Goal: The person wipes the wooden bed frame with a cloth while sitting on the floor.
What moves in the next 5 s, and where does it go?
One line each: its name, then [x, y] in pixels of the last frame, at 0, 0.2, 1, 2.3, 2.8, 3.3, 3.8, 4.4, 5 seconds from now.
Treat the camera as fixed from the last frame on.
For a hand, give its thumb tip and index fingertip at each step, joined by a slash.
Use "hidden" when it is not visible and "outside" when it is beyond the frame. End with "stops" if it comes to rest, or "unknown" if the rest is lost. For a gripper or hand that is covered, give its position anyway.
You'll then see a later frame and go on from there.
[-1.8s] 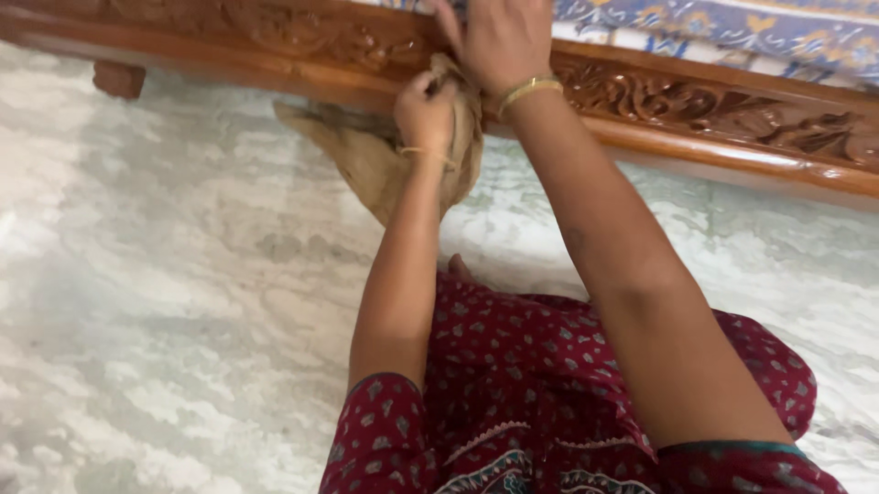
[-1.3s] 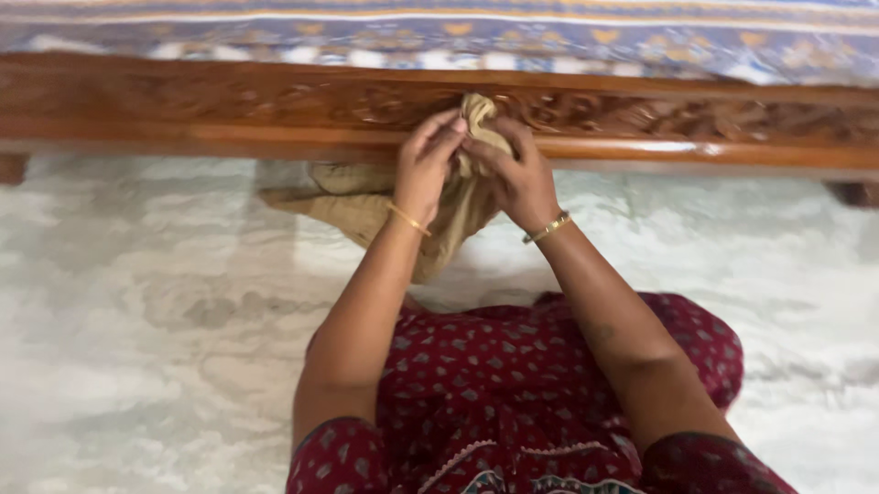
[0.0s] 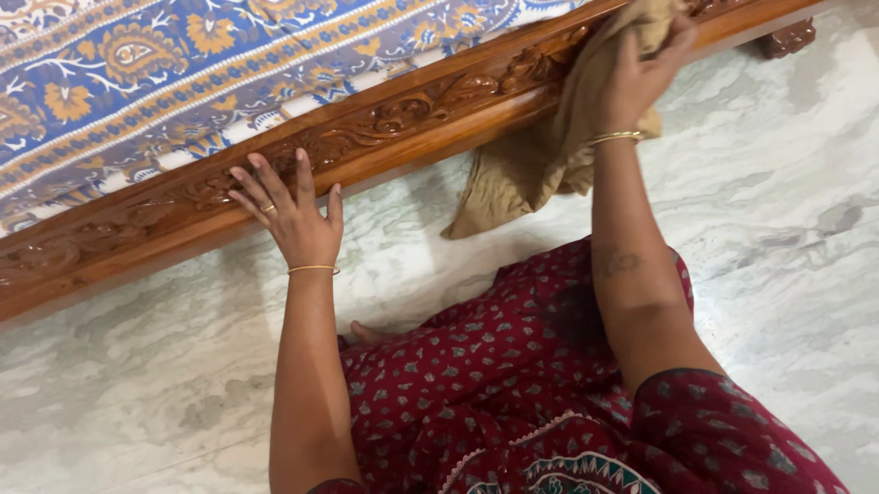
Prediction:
tan cloth: [566, 137] [528, 139] [587, 145] [558, 162] [558, 166] [564, 155] [569, 142] [534, 164] [536, 159]
right hand: [630, 29]/[662, 8] [555, 70]/[582, 41] [671, 40]/[674, 17] [607, 54]/[616, 28] [603, 52]/[612, 35] [632, 38]/[644, 24] [657, 32]/[670, 18] [558, 62]/[562, 49] [584, 52]/[590, 44]

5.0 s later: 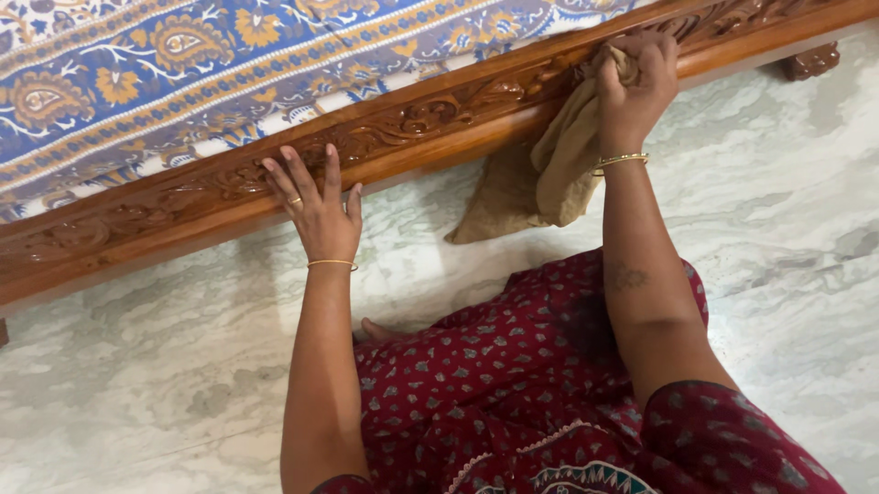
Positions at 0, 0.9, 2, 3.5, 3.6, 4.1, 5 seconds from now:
tan cloth: [556, 162] [481, 202] [458, 210] [441, 173] [408, 186] [336, 214] [363, 229]
left hand: [360, 184]/[333, 146] [357, 184]/[336, 144] [357, 184]/[338, 145] [300, 191]/[288, 177] [221, 211]/[191, 208] [167, 268]/[199, 223] [203, 223]/[161, 240]
right hand: [611, 56]/[618, 49] [453, 135]/[448, 130] [427, 114]/[428, 123] [295, 162]/[276, 123] [315, 198]/[290, 146] [254, 206]/[193, 214] [322, 212]/[292, 194]

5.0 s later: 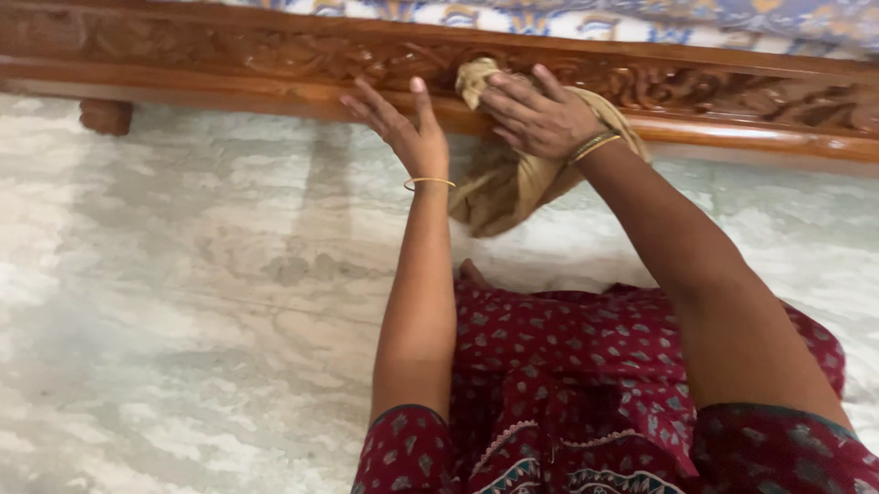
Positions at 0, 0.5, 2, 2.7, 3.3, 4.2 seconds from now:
tan cloth: [529, 165] [647, 184] [456, 158] [573, 166] [796, 189] [624, 175]
left hand: [410, 87]/[353, 88] [493, 113]/[417, 72] [338, 122]/[340, 118] [520, 121]/[467, 76] [508, 137]/[470, 80] [566, 179]/[571, 152]
right hand: [500, 131]/[486, 102] [667, 133]/[710, 92] [382, 99]/[357, 69] [623, 150]/[615, 120] outside [809, 163]/[810, 147]

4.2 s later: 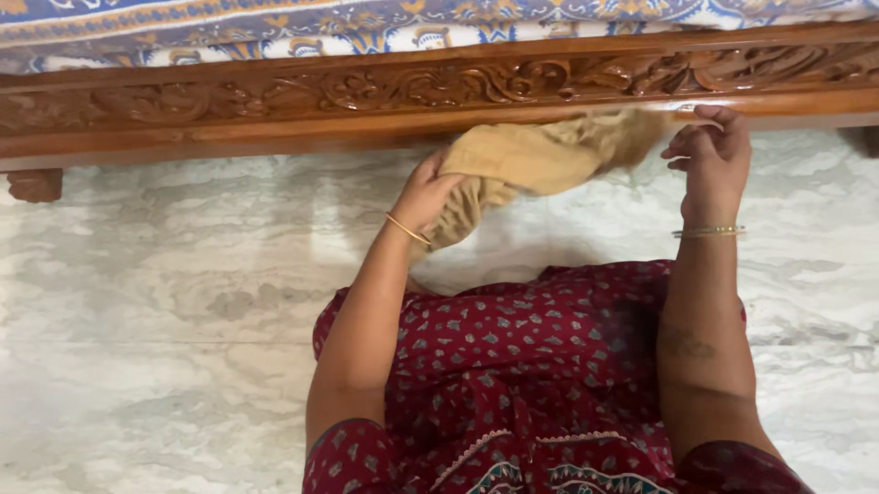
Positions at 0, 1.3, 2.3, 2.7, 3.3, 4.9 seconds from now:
tan cloth: [522, 162] [305, 120] [793, 113] outside [609, 80] outside
left hand: [467, 175]/[469, 147] [243, 175]/[293, 158] [407, 157]/[341, 114] [413, 161]/[353, 111] [415, 161]/[358, 109] [392, 151]/[325, 114]
right hand: [683, 126]/[684, 109] [279, 156]/[220, 148] [778, 122]/[809, 92] [863, 91]/outside [577, 109]/[584, 101] outside

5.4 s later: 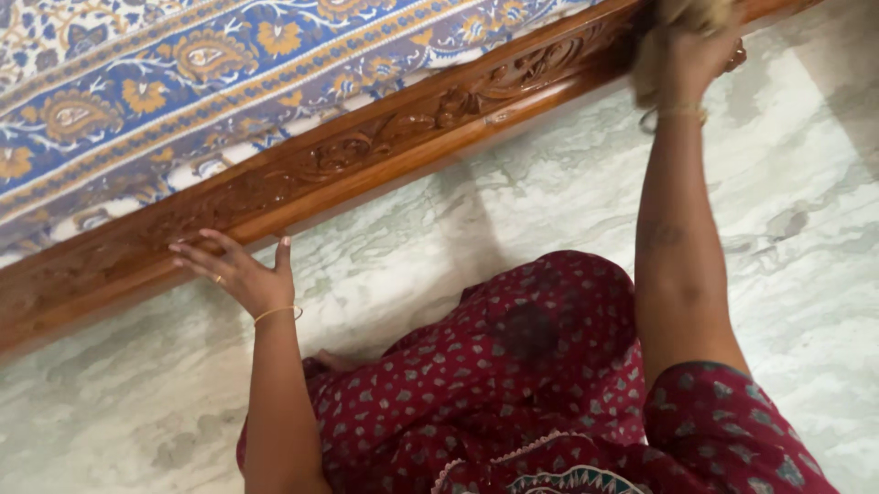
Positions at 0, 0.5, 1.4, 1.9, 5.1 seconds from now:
tan cloth: [680, 30] [377, 231] [415, 243] [552, 131] [745, 18]
left hand: [292, 235]/[202, 230] [381, 247]/[342, 217] [419, 247]/[405, 225] [478, 149]/[438, 108] [384, 138]/[330, 111]
right hand: [671, 27]/[698, 10] [412, 245]/[393, 214] [411, 201]/[413, 208] [605, 76]/[615, 64] outside

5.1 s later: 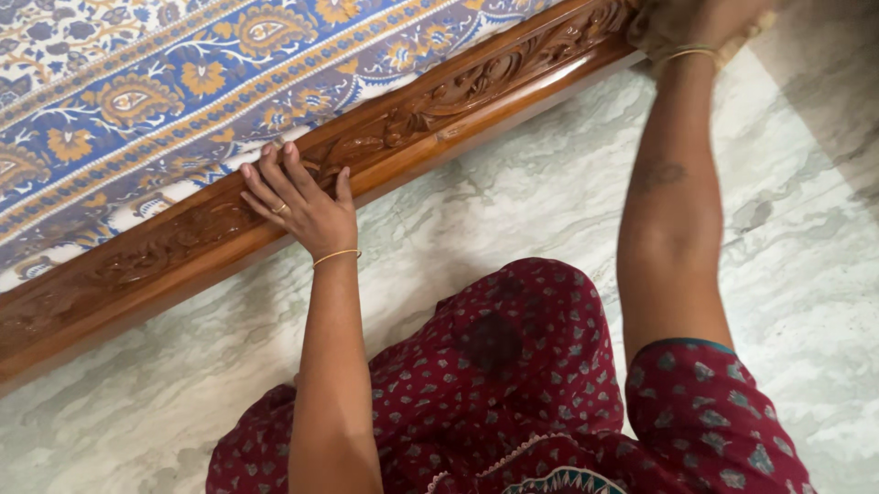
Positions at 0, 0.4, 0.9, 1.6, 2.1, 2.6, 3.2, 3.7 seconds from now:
tan cloth: [687, 27] [624, 65] [720, 39] [415, 136] [400, 126] [164, 243] [187, 292] [204, 301]
left hand: [346, 167]/[286, 147] [346, 167]/[286, 146] [347, 164]/[287, 147] [344, 186]/[308, 151] [115, 360]/[142, 332] [116, 351]/[153, 307] [162, 328]/[181, 280] [166, 324]/[136, 305]
right hand: outside [538, 73]/[556, 44] [640, 14]/outside [379, 176]/[342, 152] [312, 181]/[279, 189] [87, 324]/[26, 336] [164, 255]/[139, 247] [227, 245]/[221, 207]

